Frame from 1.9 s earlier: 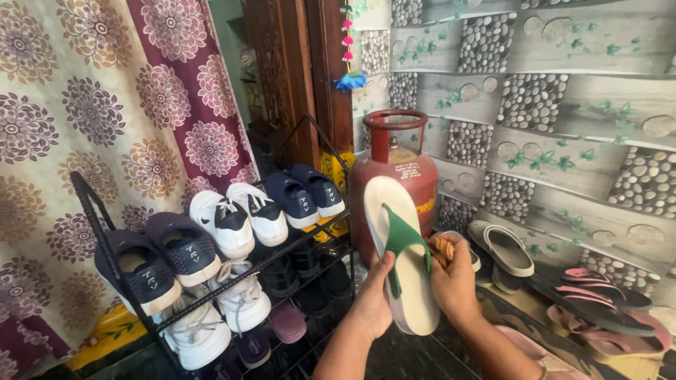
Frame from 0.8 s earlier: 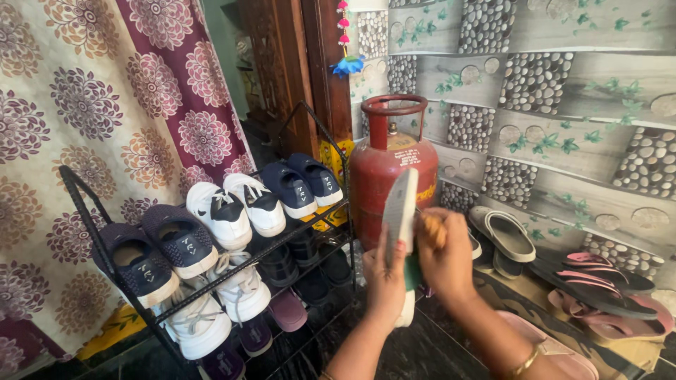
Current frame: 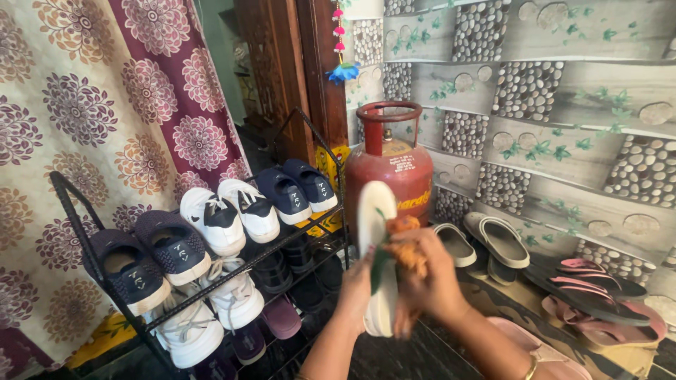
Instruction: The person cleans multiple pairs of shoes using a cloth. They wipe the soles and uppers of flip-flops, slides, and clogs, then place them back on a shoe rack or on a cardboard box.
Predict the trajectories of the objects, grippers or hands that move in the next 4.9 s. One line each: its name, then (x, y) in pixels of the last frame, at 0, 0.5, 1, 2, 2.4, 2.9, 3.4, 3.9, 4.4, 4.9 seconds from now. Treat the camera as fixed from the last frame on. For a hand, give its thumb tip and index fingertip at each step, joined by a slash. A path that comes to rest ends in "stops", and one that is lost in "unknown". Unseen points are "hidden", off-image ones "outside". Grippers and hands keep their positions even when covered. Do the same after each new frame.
white flip-flop with green strap: (379, 256) (356, 256) (387, 266) (360, 262) (387, 261) (391, 295) (380, 354) (288, 377) outside (268, 379)
orange cloth: (407, 245) (396, 275) (404, 276) (420, 310) (491, 302) (458, 328) (418, 368) outside outside (351, 368)
left hand: (370, 249)/(387, 255) (326, 242)/(365, 232) (371, 255)/(392, 259) (353, 257)/(354, 266) (365, 266)/(386, 252) (371, 299)/(394, 288) (379, 359)/(387, 363) outside outside (341, 363)/(347, 373)
right hand: (400, 262)/(397, 238) (398, 294)/(386, 264) (401, 283)/(396, 256) (424, 332)/(414, 314) (473, 305)/(484, 285) (436, 289)/(433, 293) (399, 366)/(402, 355) outside outside/(292, 378) (349, 368)/(350, 350)

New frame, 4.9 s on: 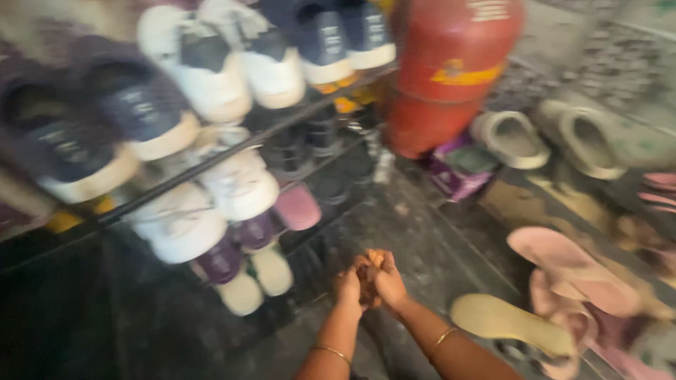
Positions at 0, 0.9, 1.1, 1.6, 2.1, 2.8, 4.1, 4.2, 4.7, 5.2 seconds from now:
orange cloth: (370, 272) (563, 295) (556, 273) (490, 244) (565, 207) (484, 242) (494, 188) (455, 223) (449, 270) (417, 275)
light pink sandal: (570, 269) (570, 285) (540, 264) (416, 211) (417, 216) (428, 190) (431, 222) (424, 213) (405, 199) (387, 260)
left hand: (357, 262)/(361, 270) (518, 290)/(512, 281) (501, 269)/(483, 263) (410, 229)/(417, 208) (433, 244)/(428, 210) (440, 216)/(413, 181) (410, 205)/(435, 201) (409, 202)/(431, 196) (391, 202)/(400, 196) (372, 254)/(383, 261)
right hand: (368, 272)/(370, 253) (559, 293)/(562, 281) (557, 267)/(549, 261) (491, 225)/(470, 226) (644, 146)/(538, 180) (480, 253)/(485, 230) (525, 220)/(523, 193) (473, 245)/(469, 217) (463, 283)/(460, 272) (410, 290)/(406, 278)

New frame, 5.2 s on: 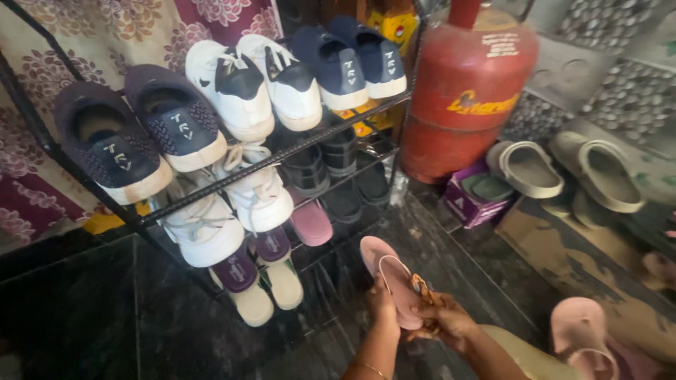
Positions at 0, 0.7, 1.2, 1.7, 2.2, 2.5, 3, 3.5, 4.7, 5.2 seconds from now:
orange cloth: (423, 296) (339, 267) (364, 274) (533, 307) (568, 352) (558, 311) (502, 275) (464, 216) (459, 222) (495, 188)
light pink sandal: (393, 281) (318, 262) stops
light pink sandal: (583, 340) (583, 340) (583, 340) (583, 340) (574, 345) (550, 287) (449, 262) (431, 287) (410, 235) (458, 202)
left hand: (379, 275)/(390, 284) (320, 275)/(319, 270) (334, 273)/(336, 290) (481, 291)/(474, 288) (531, 309)/(522, 302) (510, 290)/(500, 285) (415, 254)/(441, 247) (411, 274)/(425, 266) (379, 221)/(395, 215) (452, 206)/(439, 174)
right hand: (414, 310)/(411, 299) (331, 277)/(340, 262) (358, 283)/(366, 270) (528, 307)/(551, 310) (581, 328)/(579, 337) (566, 297)/(560, 297) (505, 244)/(484, 251) (444, 245)/(451, 218) (463, 247)/(457, 235) (493, 218)/(498, 194)

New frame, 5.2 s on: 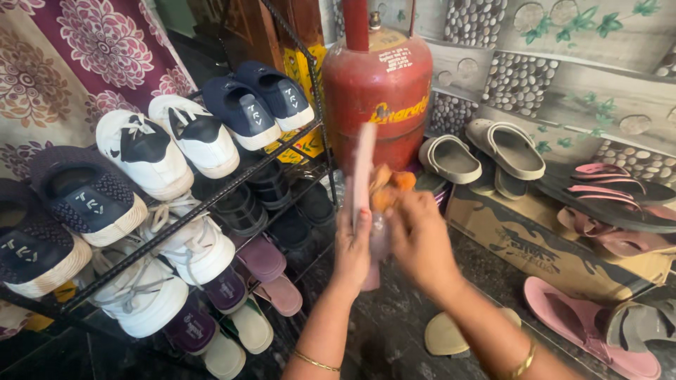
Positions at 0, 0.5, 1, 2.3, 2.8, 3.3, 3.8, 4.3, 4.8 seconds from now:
orange cloth: (388, 188) (411, 180) (394, 240) (320, 265) (327, 268) (346, 273) (326, 284) (327, 277) (320, 280)
light pink sandal: (280, 292) (280, 292) (280, 292) (280, 292) (303, 267) (318, 259) (301, 270) stops
light pink sandal: (365, 206) (360, 194) (355, 215) (329, 321) (339, 324) (291, 294) (269, 295) (275, 296) (274, 291)
left hand: (359, 211)/(349, 184) (318, 191)/(356, 178) (322, 210)/(347, 206) (323, 324)/(318, 329) (332, 337)/(326, 346) (285, 297)/(278, 305) (277, 290)/(258, 280) (301, 312)/(261, 293) (293, 300)/(252, 286)
right hand: (392, 214)/(392, 192) (410, 199)/(414, 175) (405, 263)/(393, 245) (315, 282)/(311, 277) (310, 263)/(319, 268) (327, 257)/(337, 272) (310, 271)/(316, 274) (309, 260)/(317, 273) (306, 266)/(311, 269)

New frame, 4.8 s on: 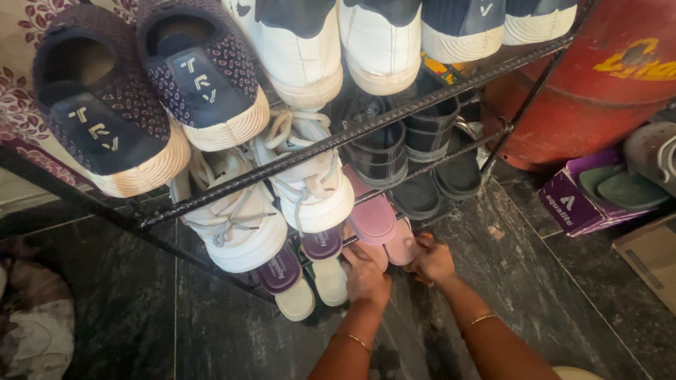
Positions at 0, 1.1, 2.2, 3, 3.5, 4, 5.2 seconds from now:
orange cloth: (419, 264) (426, 285) outside outside outside outside hidden
grey sandal with tan sole: (576, 375) (576, 375) (576, 375) outside outside (646, 370) hidden
left hand: (384, 275)/(346, 239) (401, 287)/(361, 246) outside outside outside/(569, 358) (604, 342)/(580, 329) outside
right hand: (410, 242)/(411, 244) (413, 271)/(427, 259) outside outside outside outside outside

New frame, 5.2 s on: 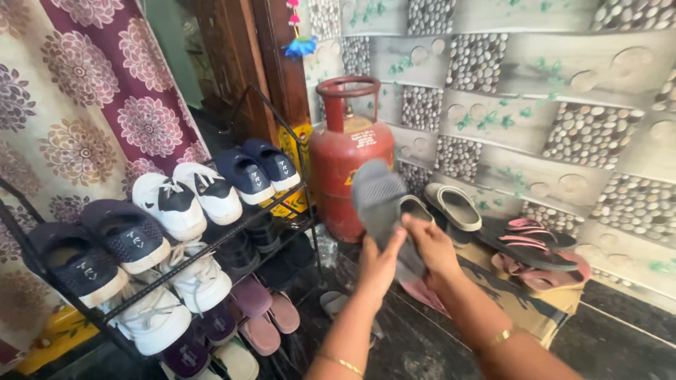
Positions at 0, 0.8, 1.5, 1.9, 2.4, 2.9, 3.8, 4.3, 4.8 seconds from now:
orange cloth: hidden (375, 226) (383, 233) (368, 219) (368, 230) (378, 238) (386, 231) (398, 203) (421, 200)
grey sandal with tan sole: (384, 216) (384, 190) (350, 196) (370, 204) (369, 216) (361, 207) (364, 219) (395, 243) (391, 240)
left hand: (392, 234)/(379, 234) (364, 202)/(383, 205) (333, 198)/(351, 194) (340, 201)/(372, 207) (346, 207)/(369, 208) (336, 209)/(355, 205) (344, 207)/(365, 202) (367, 213)/(388, 211) (360, 210)/(386, 207)
right hand: (401, 223)/(400, 225) (382, 216)/(376, 194) (385, 238)/(389, 225) (368, 239)/(367, 218) (377, 243)/(369, 227) (372, 241)/(370, 231) (399, 233)/(391, 228) (397, 223)/(399, 202) (430, 199)/(425, 196)

